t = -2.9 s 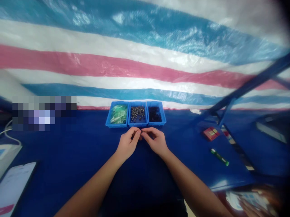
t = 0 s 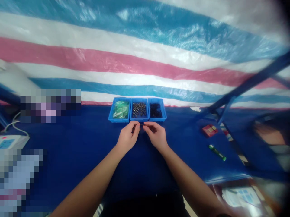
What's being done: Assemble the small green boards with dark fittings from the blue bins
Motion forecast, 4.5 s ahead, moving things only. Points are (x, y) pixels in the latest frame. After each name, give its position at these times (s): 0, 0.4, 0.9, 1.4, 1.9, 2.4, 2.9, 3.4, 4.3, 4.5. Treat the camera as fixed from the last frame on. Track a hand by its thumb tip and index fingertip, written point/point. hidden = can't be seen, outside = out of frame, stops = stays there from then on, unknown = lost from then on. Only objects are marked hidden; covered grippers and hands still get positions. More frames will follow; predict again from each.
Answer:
left hand: (139, 126)/(140, 126) (140, 128)/(141, 125) (141, 128)/(141, 128) (140, 127)/(141, 129) (141, 128)/(141, 127) (137, 126)/(139, 126) (132, 122)/(132, 122) (134, 124)/(135, 124) (141, 128)/(142, 126) (141, 128)/(142, 125)
right hand: (145, 127)/(144, 124) (146, 127)/(145, 123) (146, 127)/(145, 124) (145, 128)/(145, 124) (146, 128)/(145, 124) (157, 119)/(159, 113) (141, 134)/(138, 125) (145, 131)/(142, 126) (145, 129)/(144, 124) (145, 129)/(144, 123)

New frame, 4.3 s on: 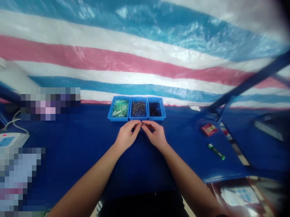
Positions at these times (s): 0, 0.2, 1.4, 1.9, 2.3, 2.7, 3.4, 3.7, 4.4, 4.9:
left hand: (140, 126)/(141, 124) (140, 126)/(141, 124) (140, 127)/(141, 123) (140, 126)/(141, 125) (140, 126)/(141, 124) (139, 126)/(141, 127) (140, 126)/(140, 126) (140, 126)/(141, 127) (134, 123)/(135, 128) (131, 122)/(134, 123)
right hand: (144, 127)/(142, 122) (144, 127)/(143, 121) (144, 127)/(143, 121) (143, 128)/(142, 122) (144, 127)/(143, 122) (143, 128)/(142, 123) (143, 128)/(142, 124) (142, 128)/(142, 124) (145, 128)/(141, 124) (137, 135)/(134, 130)

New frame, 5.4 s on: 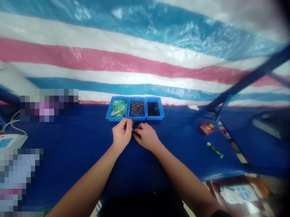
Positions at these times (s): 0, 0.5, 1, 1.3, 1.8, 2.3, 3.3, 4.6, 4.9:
left hand: (130, 121)/(133, 123) (114, 115)/(119, 118) (109, 113)/(115, 117) (107, 114)/(112, 118) (137, 125)/(138, 123) (141, 128)/(141, 127) (139, 126)/(139, 124) stops
right hand: (134, 135)/(133, 131) (130, 142)/(125, 135) (127, 150)/(117, 148) (118, 174)/(117, 167) (146, 124)/(145, 125) (144, 125)/(143, 125) (144, 126)/(143, 122) stops

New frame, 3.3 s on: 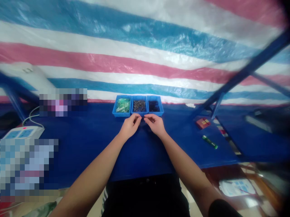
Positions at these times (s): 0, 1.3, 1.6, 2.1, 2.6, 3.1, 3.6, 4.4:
small dark fitting: (143, 117) (143, 117) (143, 117) (143, 117) (144, 117) (149, 113) hidden hidden
left hand: (141, 119)/(141, 119) (142, 119)/(141, 119) (142, 120)/(142, 117) (142, 119)/(142, 118) (142, 120)/(141, 117) (140, 119)/(141, 119) (138, 118)/(139, 118) (131, 115)/(132, 115)
right hand: (145, 119)/(145, 117) (145, 119)/(145, 116) (146, 119)/(145, 116) (146, 119)/(145, 116) (146, 119)/(145, 116) (150, 115)/(150, 113) (155, 112)/(155, 111) (142, 125)/(139, 124)

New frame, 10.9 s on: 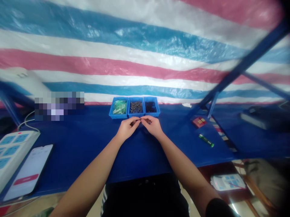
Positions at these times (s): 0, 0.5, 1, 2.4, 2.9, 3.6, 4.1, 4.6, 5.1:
small dark fitting: (140, 119) (141, 119) (141, 117) (148, 114) hidden hidden hidden hidden hidden
right hand: (142, 121)/(141, 118) (142, 121)/(141, 121) (143, 119)/(142, 118) (149, 115)/(148, 114) (141, 122)/(139, 120) stops

